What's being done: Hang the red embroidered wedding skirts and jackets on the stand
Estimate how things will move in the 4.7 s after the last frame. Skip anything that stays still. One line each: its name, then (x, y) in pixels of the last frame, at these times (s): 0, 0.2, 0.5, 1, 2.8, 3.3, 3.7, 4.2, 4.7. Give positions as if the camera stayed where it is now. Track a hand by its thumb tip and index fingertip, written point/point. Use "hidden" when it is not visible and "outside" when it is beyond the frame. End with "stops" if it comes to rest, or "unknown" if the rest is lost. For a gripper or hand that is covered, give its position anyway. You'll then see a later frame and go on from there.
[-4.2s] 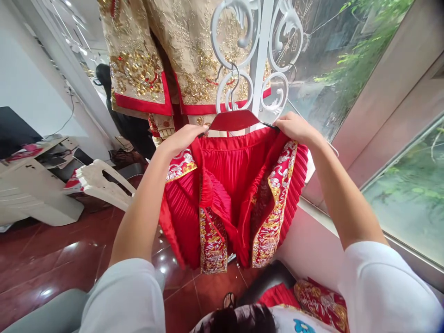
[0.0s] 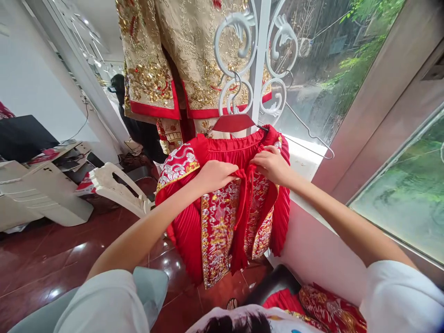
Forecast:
red embroidered pleated skirt: (225, 202) (227, 197) (223, 191) (217, 182) (216, 194) (217, 186) (222, 189) stops
left hand: (235, 177)/(234, 178) (233, 172)/(230, 172) (206, 154)/(207, 146) (194, 143)/(194, 147) unknown
right hand: (254, 165)/(249, 167) (248, 166)/(242, 167) (267, 146)/(260, 133) (277, 138)/(276, 134) (268, 141)/(270, 146) (268, 142)/(269, 146) (269, 143)/(268, 139) (242, 184)/(244, 178) (238, 186)/(245, 190)

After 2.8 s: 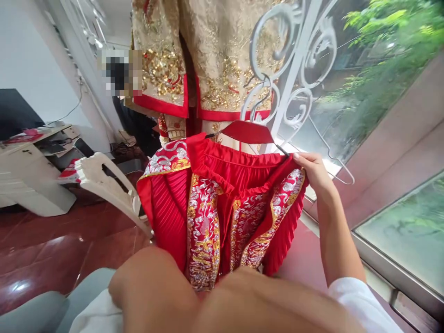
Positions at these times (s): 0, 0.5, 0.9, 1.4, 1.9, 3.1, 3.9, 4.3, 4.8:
red embroidered pleated skirt: (225, 208) (228, 199) (233, 202) (231, 204) (231, 206) (235, 194) (234, 193) (240, 198) (242, 198)
right hand: (294, 157)/(294, 162) (295, 158)/(294, 162) (296, 159)/(292, 153) (260, 202)/(261, 195) (252, 201)/(257, 205) (260, 216)/(260, 216) (260, 213)/(259, 213) (278, 212)/(275, 212) (260, 215)/(257, 207)

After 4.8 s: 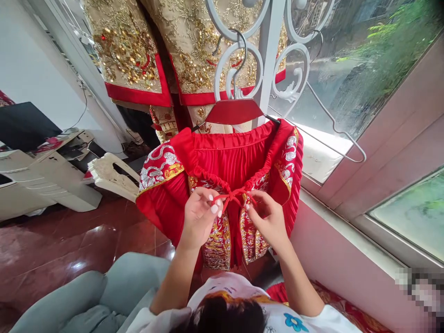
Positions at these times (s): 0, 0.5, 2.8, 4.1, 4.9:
red embroidered pleated skirt: (223, 190) (222, 191) (224, 192) (225, 194) (232, 198)
left hand: (220, 204)/(211, 202) (181, 250)/(205, 192) (137, 185)/(140, 188) (241, 183)/(240, 188) (197, 158)/(194, 174)
right hand: (246, 205)/(244, 197) (242, 209)/(233, 206) (288, 158)/(286, 145) (253, 180)/(255, 183) (268, 158)/(273, 167)

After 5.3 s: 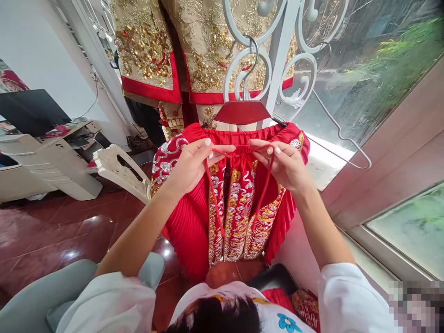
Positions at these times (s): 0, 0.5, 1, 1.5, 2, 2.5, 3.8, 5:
left hand: (216, 138)/(210, 159) (185, 117)/(183, 144) (204, 121)/(207, 138) (242, 134)/(244, 143) (246, 140)/(238, 145) (237, 147)/(240, 150) (245, 151)/(243, 161) (248, 150)/(249, 156)
right hand: (272, 148)/(268, 156) (281, 123)/(284, 142) (262, 136)/(260, 135) (244, 138)/(236, 135) (233, 147)/(233, 149) (246, 132)/(245, 140) (261, 113)/(258, 127) (251, 155)/(243, 149)

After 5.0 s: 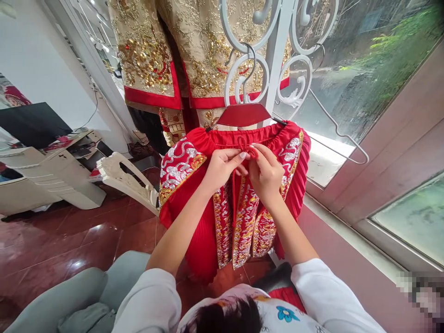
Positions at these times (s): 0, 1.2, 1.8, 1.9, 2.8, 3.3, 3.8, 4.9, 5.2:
left hand: (251, 151)/(252, 157) (242, 148)/(243, 156) (230, 148)/(229, 159) (232, 147)/(233, 159) (239, 153)/(243, 153) (234, 145)/(233, 157) (235, 150)/(235, 147) (219, 159)/(209, 159) (217, 159)/(208, 159)
right hand: (254, 156)/(245, 150) (262, 146)/(258, 153) (266, 140)/(261, 149) (260, 139)/(257, 148) (251, 143)/(244, 151) (243, 149)/(236, 151) (246, 151)/(239, 149) (274, 149)/(272, 167) (285, 144)/(286, 161)

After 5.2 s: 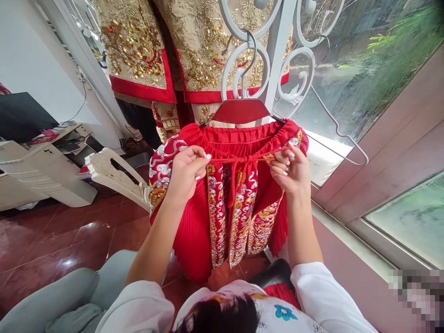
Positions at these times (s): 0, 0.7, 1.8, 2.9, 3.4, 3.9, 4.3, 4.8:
left hand: (212, 158)/(203, 159) (217, 162)/(217, 149) (231, 163)/(244, 159) (242, 161)/(242, 153) (245, 163)/(246, 162) (231, 174)/(224, 163) (215, 175)/(221, 168) (235, 169)/(232, 171)
right hand: (285, 144)/(286, 162) (279, 154)/(275, 148) (250, 169)/(248, 171) (252, 171)/(251, 176) (293, 153)/(278, 162) (269, 163)/(272, 151) (245, 163)/(243, 158) (245, 165)/(244, 155)

